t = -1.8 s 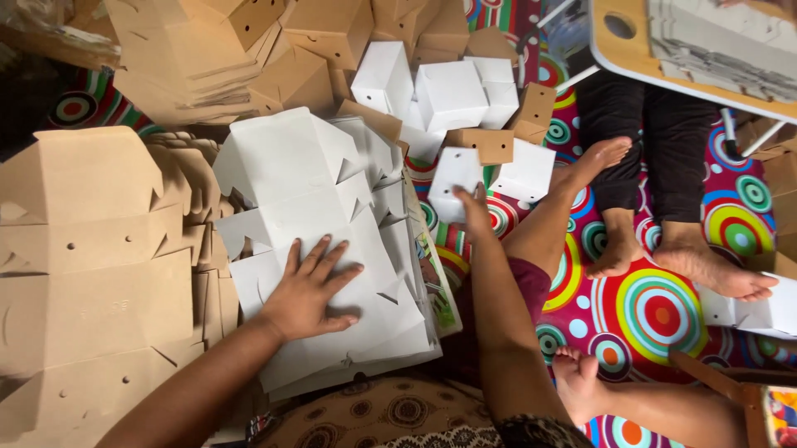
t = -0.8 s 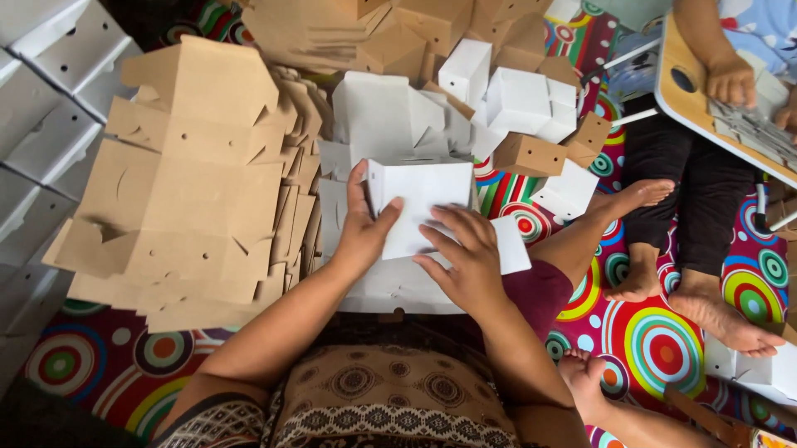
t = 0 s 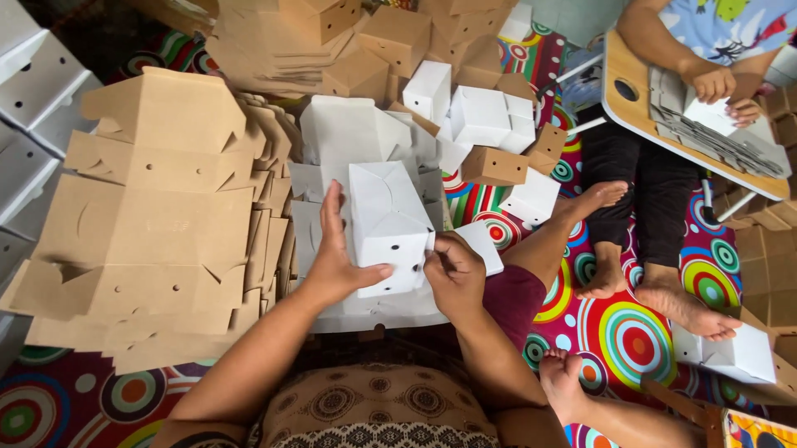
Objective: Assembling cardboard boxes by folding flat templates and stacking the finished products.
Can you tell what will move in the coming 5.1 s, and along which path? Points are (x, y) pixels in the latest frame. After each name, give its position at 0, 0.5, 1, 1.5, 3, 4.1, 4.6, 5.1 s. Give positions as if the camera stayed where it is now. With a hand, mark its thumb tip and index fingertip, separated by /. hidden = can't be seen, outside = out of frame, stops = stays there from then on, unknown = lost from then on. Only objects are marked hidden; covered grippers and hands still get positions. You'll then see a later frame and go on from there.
white cardboard box: (390, 228) (390, 213) (361, 200) (362, 204) (386, 194) (384, 184) stops
white cardboard box: (479, 246) (479, 246) (479, 246) (479, 246) (479, 246) (479, 246) (522, 199) (418, 260)
left hand: (394, 268)/(333, 181) (328, 222)/(349, 213) (308, 210)/(331, 203) (346, 242)/(312, 202) (343, 210)/(339, 204) (392, 289)/(393, 247) (385, 269)/(381, 235) (388, 285)/(366, 192)
right hand: (429, 253)/(419, 250) (457, 230)/(462, 216) (414, 259)/(416, 246) (434, 255)/(437, 265) (451, 237)/(453, 240) (478, 205)/(505, 193) (528, 213)/(533, 218) (448, 251)/(448, 227)

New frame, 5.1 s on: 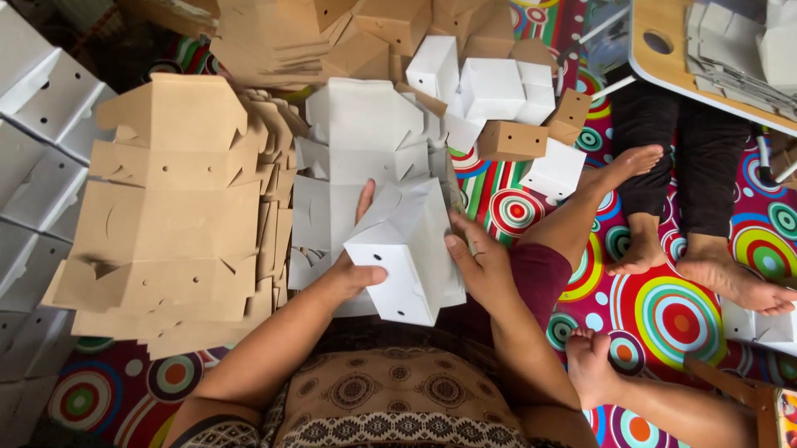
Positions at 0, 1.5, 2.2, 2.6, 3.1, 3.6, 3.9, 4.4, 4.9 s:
white cardboard box: (401, 251) (360, 233) (371, 216) (348, 212) (338, 209) (296, 192) (298, 205) (306, 198) (336, 178)
left hand: (384, 276)/(361, 182) (340, 212)/(323, 194) (308, 210)/(334, 212) (288, 206)/(323, 212) (282, 213)/(315, 213) (337, 244)/(268, 215) (392, 277)/(336, 235) (351, 233)/(345, 235) (314, 179)/(309, 181)
right hand: (448, 239)/(447, 214) (402, 270)/(404, 262) (463, 216)/(470, 201) (424, 247)/(435, 255) (410, 249)/(419, 234) (428, 225)/(433, 217) (372, 226)/(367, 220) (397, 225)/(397, 224) (420, 241)/(417, 238)

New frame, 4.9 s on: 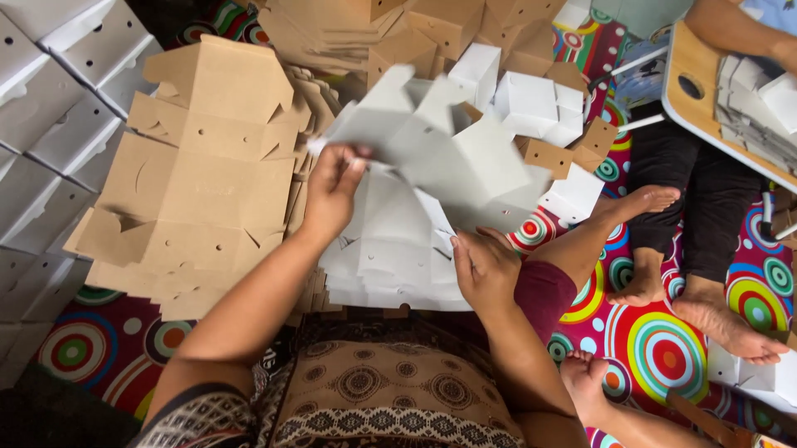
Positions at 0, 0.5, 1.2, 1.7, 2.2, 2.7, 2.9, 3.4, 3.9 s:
white cardboard box: (430, 156) (414, 177) (435, 162) (426, 177) (430, 182) (473, 179) (509, 131) stops
white cardboard box: hidden hidden hidden hidden hidden (507, 191) (505, 181) (542, 168) (473, 256)
left hand: (360, 161)/(354, 162) (345, 140)/(342, 128) (362, 139)/(359, 87) (373, 153)/(368, 104) (392, 197)/(382, 165) (390, 185)/(391, 157) (427, 190)/(437, 162) (458, 192)/(466, 168) (440, 243)/(464, 242)
right hand: (455, 237)/(452, 234) (362, 310)/(350, 268) (408, 246)/(425, 209) (407, 243)/(425, 207) (406, 243)/(425, 209) (447, 217)/(471, 193) (495, 191)/(524, 179) (530, 188)/(567, 172) (518, 270)/(511, 231)

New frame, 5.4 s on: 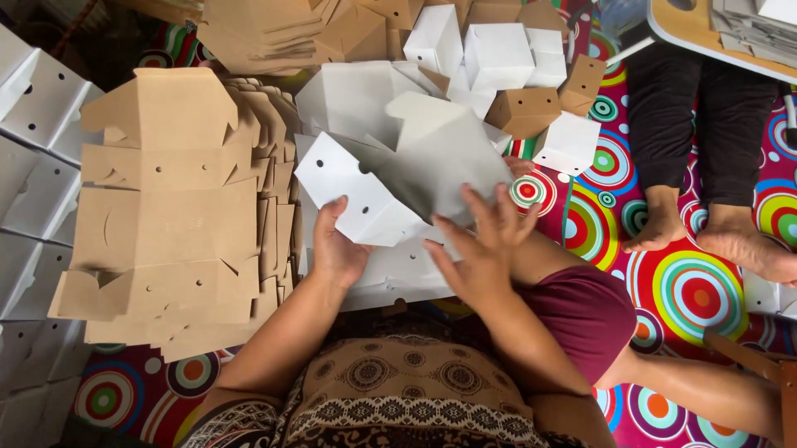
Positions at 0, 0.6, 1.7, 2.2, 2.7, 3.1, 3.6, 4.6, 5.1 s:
white cardboard box: (398, 174) (380, 182) (357, 175) (367, 170) (378, 176) (378, 142) stops
white cardboard box: (477, 142) (477, 142) (477, 142) (477, 142) (477, 142) (477, 142) (476, 138) (368, 212) (380, 210)
left hand: (340, 195)/(359, 190) (342, 220)/(350, 203) (366, 230)/(375, 223) (323, 188)/(323, 188) (319, 144)/(313, 120) (310, 133)/(301, 89) (409, 247)/(411, 201) (346, 223)/(373, 211) (379, 215)/(355, 198)
right hand: (425, 237)/(431, 219) (413, 231)/(419, 236) (405, 226)/(403, 229) (433, 253)/(427, 242) (344, 329)/(333, 264) (476, 141)/(475, 134) (485, 159)/(481, 134) (408, 256)/(406, 230) (431, 221)/(432, 210)

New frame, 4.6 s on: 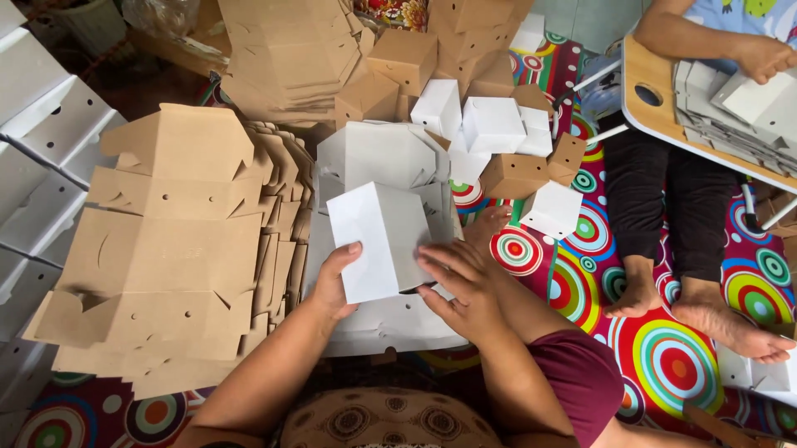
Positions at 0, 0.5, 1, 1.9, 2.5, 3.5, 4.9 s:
white cardboard box: (380, 240) (392, 239) (409, 247) (410, 218) (388, 235) (332, 217) (395, 173)
left hand: (351, 250)/(377, 241) (387, 245)/(362, 228) (355, 235)/(379, 238) (339, 223)/(383, 239) (328, 239)/(383, 237) (396, 262)/(398, 229) (335, 202)/(350, 200)
right hand: (414, 287)/(415, 261) (439, 254)/(441, 243) (491, 218)/(510, 203) (446, 243)/(436, 244) (435, 264)/(435, 265) (415, 236)/(415, 236) (362, 355)/(356, 340)

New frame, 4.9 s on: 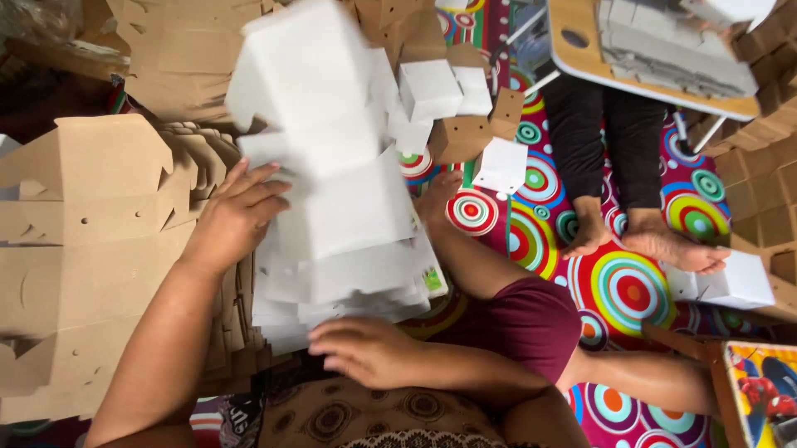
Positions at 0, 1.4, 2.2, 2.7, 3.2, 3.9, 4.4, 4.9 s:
white cardboard box: (326, 168) (309, 163) stops
white cardboard box: (430, 90) (432, 74) (348, 195) (306, 261) (307, 259) (301, 264) (299, 267) (332, 230)
left hand: (269, 211)/(285, 205) (338, 296)/(364, 273) (372, 294)/(287, 208) (272, 261)/(318, 251) (299, 267)/(325, 247) (258, 259)/(303, 251) (254, 279)/(292, 260) (264, 269)/(324, 263)
right hand: (326, 363)/(316, 349) (412, 111)/(450, 81) (413, 218)/(425, 157) (363, 292)/(351, 276) (387, 259)/(376, 257) (404, 231)/(421, 202) (381, 272)/(375, 266) (378, 247)/(382, 248)

